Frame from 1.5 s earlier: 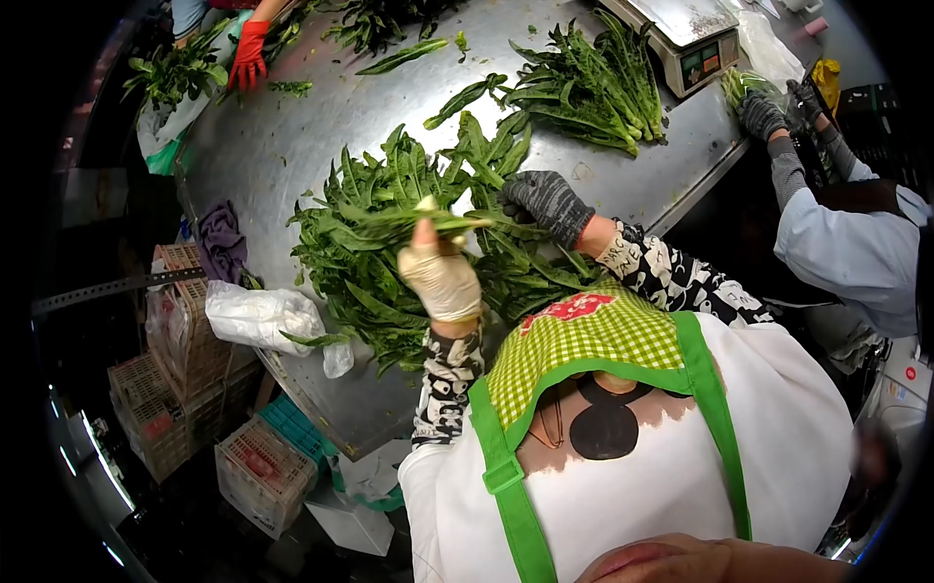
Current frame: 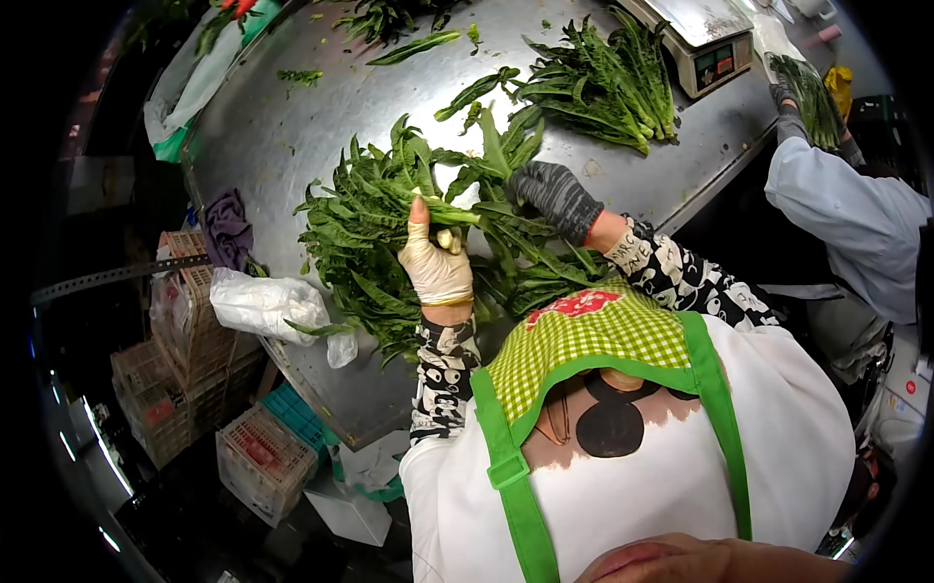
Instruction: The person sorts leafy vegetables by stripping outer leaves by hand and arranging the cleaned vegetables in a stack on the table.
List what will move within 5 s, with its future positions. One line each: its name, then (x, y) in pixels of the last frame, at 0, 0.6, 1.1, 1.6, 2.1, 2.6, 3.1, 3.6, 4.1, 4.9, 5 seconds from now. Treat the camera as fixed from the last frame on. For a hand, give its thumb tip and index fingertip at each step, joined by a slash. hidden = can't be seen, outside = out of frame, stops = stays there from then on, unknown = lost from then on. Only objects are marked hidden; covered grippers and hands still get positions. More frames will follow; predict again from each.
bunch of green lettuce stalks: (401, 208) (345, 265) (354, 258) (365, 244) (386, 198) (416, 172) (405, 188) (464, 163) (599, 77) (628, 67) (621, 65)
left hand: (415, 203)/(425, 201) (369, 258)/(363, 237) (393, 239)/(386, 225) (410, 229)/(412, 225) (410, 188)/(412, 187) (436, 191)/(444, 188) (453, 195)/(457, 184) (513, 199)/(491, 183) (571, 219)/(538, 174) (522, 291)/(506, 300) (518, 313)/(499, 329)
right hand: (508, 190)/(504, 194) (437, 230)/(430, 183) (451, 215)/(456, 179) (455, 185)/(451, 181) (491, 188)/(481, 161) (485, 203)/(485, 188) (501, 182)/(492, 187) (499, 244)/(507, 140) (592, 117)/(589, 76) (644, 69)/(657, 38) (640, 77)/(656, 42)

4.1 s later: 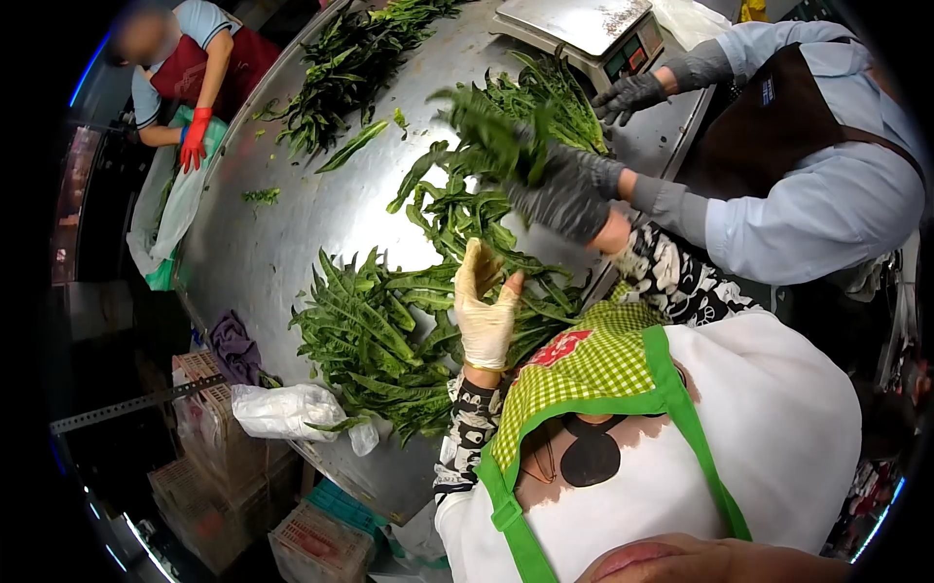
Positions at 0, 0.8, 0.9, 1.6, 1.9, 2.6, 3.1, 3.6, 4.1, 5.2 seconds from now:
bunch of green lettuce stalks: (499, 138) (540, 104) (534, 103) hidden hidden hidden hidden hidden hidden hidden
large handful of loose lettuce leaves: (474, 233) (474, 233) (474, 233) (468, 286) (412, 316) (273, 505) (280, 500) hidden hidden hidden
small bunch of green lettuce stalks: hidden hidden hidden hidden hidden hidden hidden (419, 379) (409, 285) (415, 316)
left hand: (520, 276)/(479, 244) (501, 349)/(490, 360) (503, 370)/(492, 387) (491, 322)/(475, 315) (494, 302)/(472, 293) (356, 415)/(325, 410) (273, 496)/(258, 521) (358, 454)/(361, 452) (426, 310)/(439, 292) (447, 306)/(452, 320)
right hand: (506, 178)/(490, 142) (554, 100)/(556, 64) (555, 108)/(558, 68) (453, 241)/(450, 227) (498, 309)/(489, 288) (433, 379)/(380, 361) (491, 315)/(474, 297) (470, 381)/(470, 361) (463, 299)/(477, 313) (486, 301)/(486, 296)

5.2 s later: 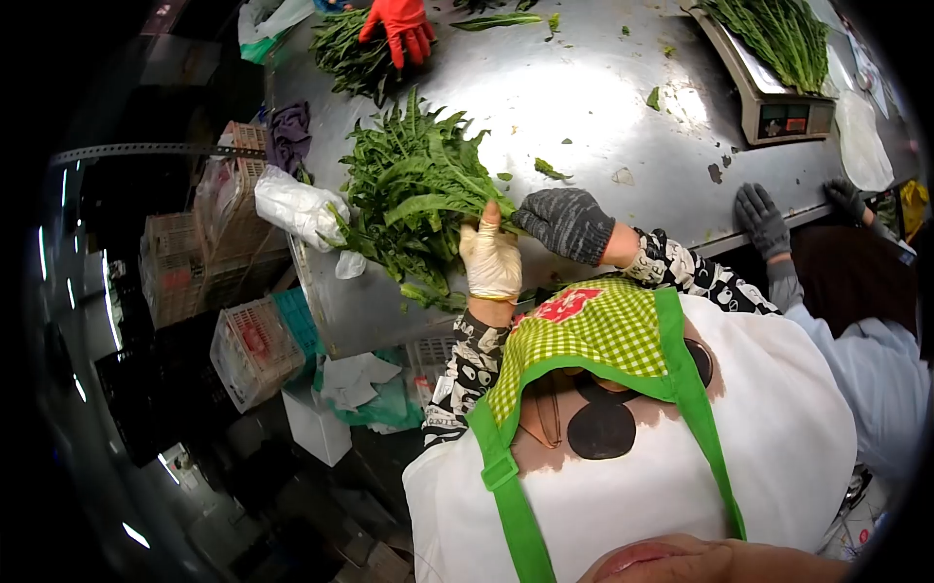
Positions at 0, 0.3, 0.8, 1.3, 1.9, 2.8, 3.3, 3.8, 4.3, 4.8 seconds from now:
small bunch of green lettuce stalks: (452, 197) (426, 217) (351, 273) (383, 228) (417, 189) (443, 184) (441, 184) (427, 176) (601, 95) (653, 83)
small handful of loose lettuce leaves: hidden (496, 152) (504, 168) (504, 168) (504, 168) (504, 168) (504, 168) (504, 168) (504, 168) (499, 180)
left hand: (486, 206)/(482, 221) (506, 203)/(490, 191) (393, 245)/(396, 244) (428, 214)/(444, 205) (455, 176)/(463, 186) (490, 177)/(493, 189) (483, 180)/(489, 190) (492, 179)/(490, 174) (578, 222)/(568, 186) (550, 202)/(506, 182)
right hand: (524, 225)/(528, 221) (525, 205)/(520, 200) (449, 224)/(470, 223) (483, 197)/(493, 204) (538, 172)/(530, 186) (533, 191)/(524, 183) (518, 185)/(523, 177) (536, 192)/(543, 153) (581, 140)/(600, 112) (633, 119)/(656, 87)

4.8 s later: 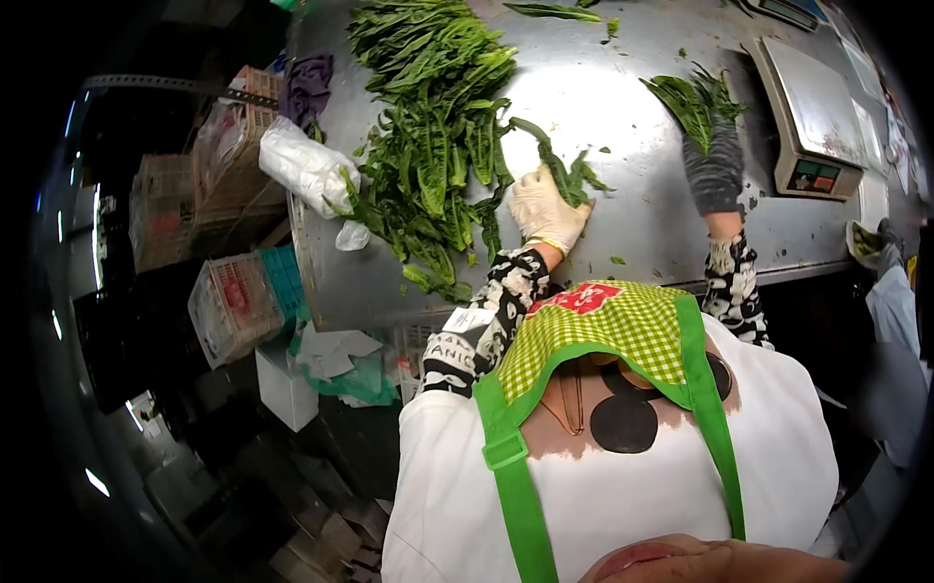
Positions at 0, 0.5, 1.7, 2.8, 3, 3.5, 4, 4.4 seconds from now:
small handful of loose lettuce leaves: (562, 172) (471, 250) (268, 281) hidden hidden hidden hidden hidden
lettuce stalks with curly blemished leaves: hidden hidden (433, 242) (455, 186) (473, 161) (487, 173) (501, 153) (487, 158)
few long dark lettuce leaves: hidden hidden hidden hidden hidden (541, 149) (562, 136) (562, 136)
left hand: (587, 201)/(547, 173) (475, 272)/(465, 251) (283, 273)/(279, 265) (475, 223)/(484, 226) (502, 194)/(504, 195) (487, 199)/(506, 179) (507, 185)/(527, 175) (517, 184)/(528, 172)
right hand: (680, 140)/(707, 115) (517, 223)/(489, 194) (458, 276)/(483, 261) (509, 237)/(514, 228) (536, 219)/(540, 209) (567, 189)/(565, 187) (559, 203)/(560, 193) (555, 208)/(554, 199)

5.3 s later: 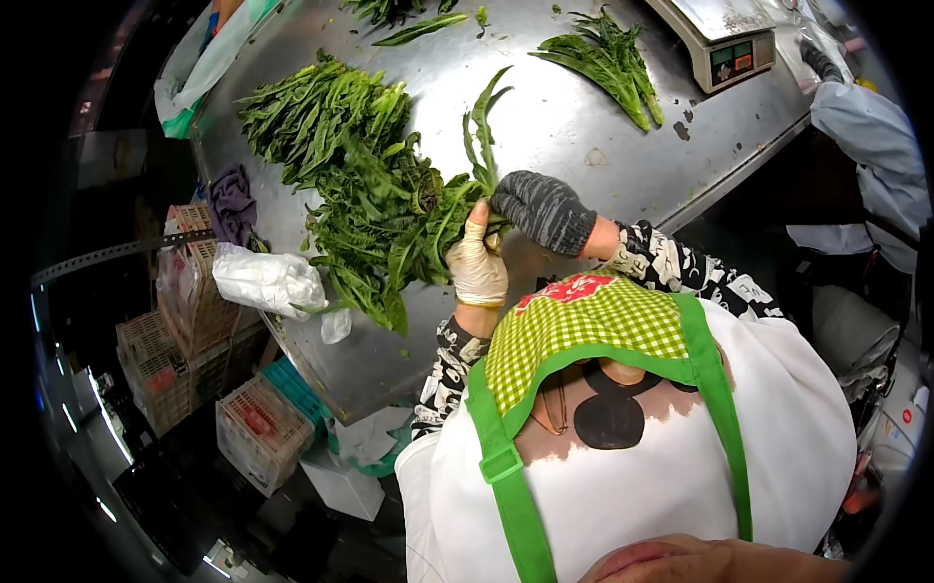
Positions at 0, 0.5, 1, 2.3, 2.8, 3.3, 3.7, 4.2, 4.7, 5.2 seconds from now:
lettuce stalks with curly blemished leaves: (430, 211) (424, 217) (441, 191) (439, 186) (444, 181) (484, 169) (509, 178) (513, 176) (508, 179) (508, 188)
left hand: (477, 206)/(477, 203) (466, 199)/(464, 199) (495, 206)/(485, 200) (481, 200)/(475, 195) (489, 200)/(477, 201) (519, 207)/(501, 209) (533, 214)/(500, 204) (520, 210)/(505, 182) (523, 215)/(510, 196) (520, 217)/(509, 202)
right hand: (498, 208)/(497, 196) (511, 208)/(515, 190) (523, 209)/(509, 195) (529, 225)/(512, 212) (516, 232)/(512, 213) (521, 230)/(511, 211) (524, 236)/(516, 231) (534, 231)/(520, 221) (528, 208)/(511, 215) (524, 230)/(510, 216)

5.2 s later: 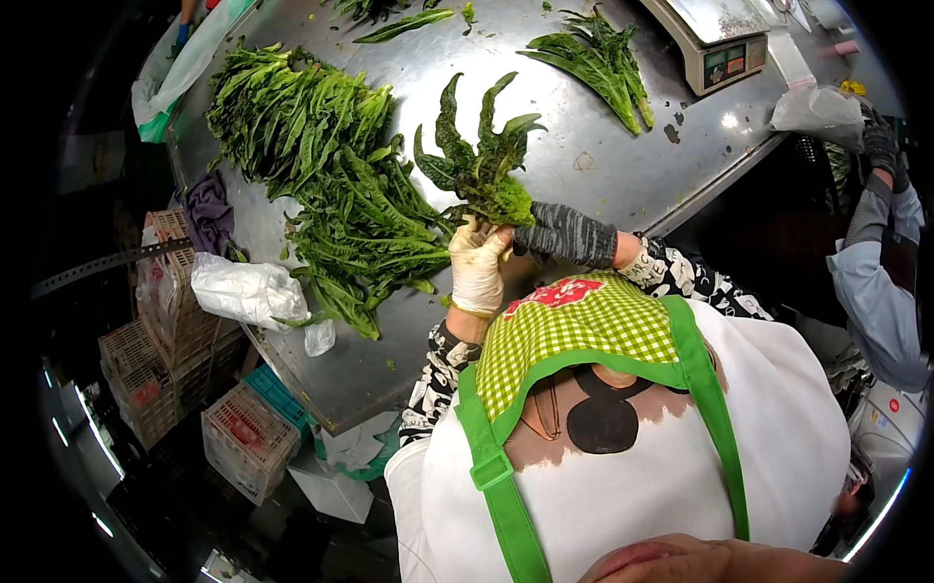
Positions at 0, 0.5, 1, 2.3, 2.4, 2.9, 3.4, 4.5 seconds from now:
lettuce stalks with curly blemished leaves: (496, 195) (522, 220) (532, 218) (534, 218) (535, 213) (533, 212) (536, 206) (595, 169)
left hand: (509, 226)/(497, 211) (519, 244)/(522, 238) (518, 210)/(536, 220) (525, 226)/(538, 215) (525, 225)/(537, 215) (531, 226)/(540, 222) (532, 226)/(530, 225) (575, 178)/(592, 190)
right hand: (513, 239)/(497, 223) (529, 196)/(531, 184) (559, 210)/(547, 196) (560, 192)/(553, 173) (564, 184)/(557, 166) (566, 183)/(563, 172) (573, 180)/(567, 184) (608, 192)/(612, 184)

